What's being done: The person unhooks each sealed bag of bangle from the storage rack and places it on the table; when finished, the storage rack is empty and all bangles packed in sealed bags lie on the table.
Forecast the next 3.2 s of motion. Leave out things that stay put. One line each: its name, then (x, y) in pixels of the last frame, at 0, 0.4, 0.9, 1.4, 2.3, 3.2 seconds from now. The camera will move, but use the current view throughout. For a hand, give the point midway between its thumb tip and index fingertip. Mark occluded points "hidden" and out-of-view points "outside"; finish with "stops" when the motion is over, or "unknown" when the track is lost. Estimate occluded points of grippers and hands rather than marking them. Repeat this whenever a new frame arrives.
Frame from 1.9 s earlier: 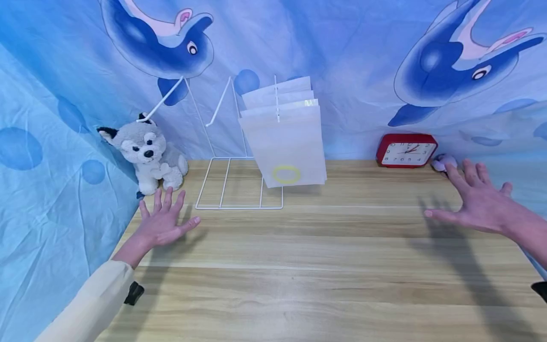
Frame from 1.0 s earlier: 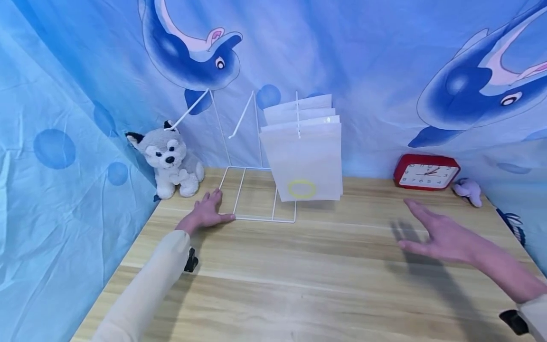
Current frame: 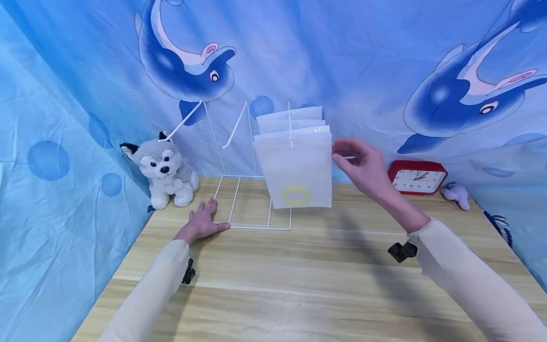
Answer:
white sealed bag with yellow bangle: (296, 171) (296, 171) (296, 172) (290, 173) (294, 182) (330, 199)
right hand: (331, 150) (323, 146) (314, 143) (305, 138) (308, 142) (351, 159)

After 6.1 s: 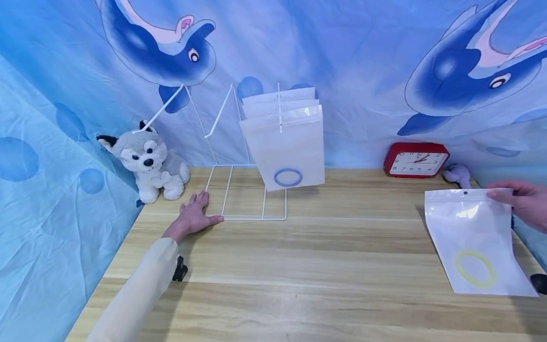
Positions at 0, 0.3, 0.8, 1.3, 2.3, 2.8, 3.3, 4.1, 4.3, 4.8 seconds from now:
white sealed bag with yellow bangle: (475, 242) (474, 243) (472, 241) (468, 238) (500, 256) stops
right hand: (481, 192) (488, 192) (484, 195) (480, 196) (471, 179) (398, 160) (336, 135) (311, 112) (305, 113) (292, 115)

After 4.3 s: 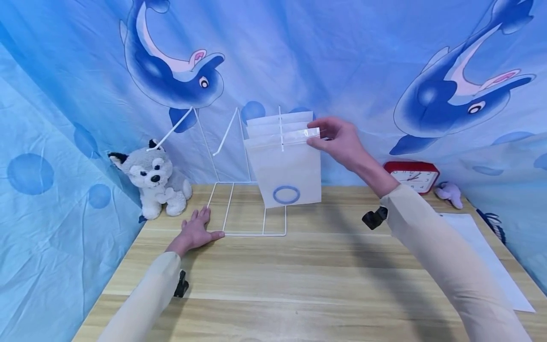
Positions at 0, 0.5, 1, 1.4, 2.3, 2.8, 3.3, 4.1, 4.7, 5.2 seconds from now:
white sealed bag with blue bangle: (285, 168) (281, 168) (283, 171) (285, 176) (287, 185) (301, 188) (333, 194) (385, 211) (414, 231) (405, 223)
right hand: (304, 132) (292, 133) (290, 134) (290, 137) (296, 143) (313, 144) (350, 149) (408, 177) (444, 196) (424, 182)

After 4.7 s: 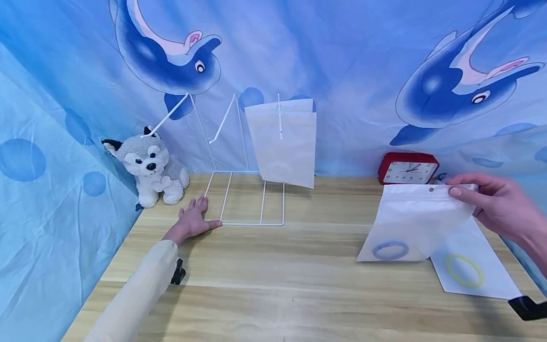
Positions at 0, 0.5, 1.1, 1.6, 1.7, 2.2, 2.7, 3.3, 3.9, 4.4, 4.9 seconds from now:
white sealed bag with blue bangle: (414, 223) (416, 212) (388, 209) (380, 213) (381, 214) (381, 214) (378, 215) (376, 222) stops
right hand: (444, 188) (424, 174) (396, 172) (391, 177) (390, 179) (387, 183) (387, 185) (388, 183) (353, 168) (321, 138) (301, 121)

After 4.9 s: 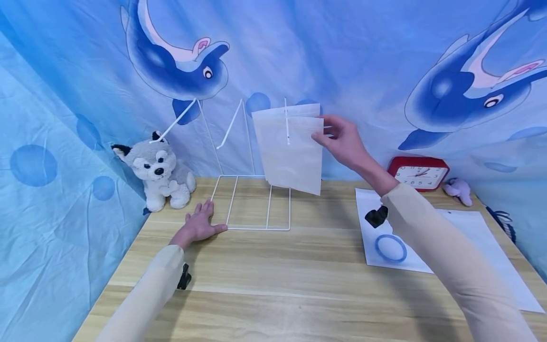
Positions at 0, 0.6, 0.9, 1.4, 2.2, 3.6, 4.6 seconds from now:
white sealed bag with white bangle: (291, 155) (291, 154) (291, 154) (291, 156) (290, 168) (297, 185) (328, 219)
right hand: (308, 126) (301, 118) (296, 117) (295, 119) (298, 131) (314, 147) (345, 180)

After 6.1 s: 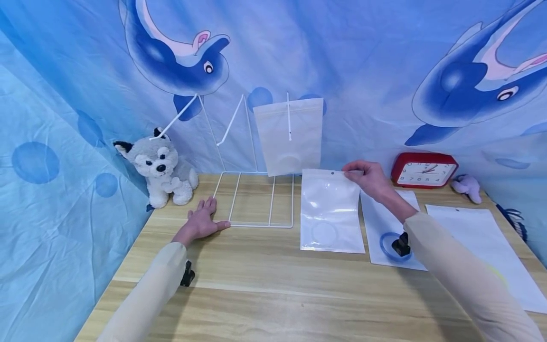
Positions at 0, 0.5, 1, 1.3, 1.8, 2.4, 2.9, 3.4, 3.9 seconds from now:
right hand: (341, 171) (337, 175) (335, 176) (336, 175) (334, 175) (334, 176) (334, 173) (329, 142) (317, 112)

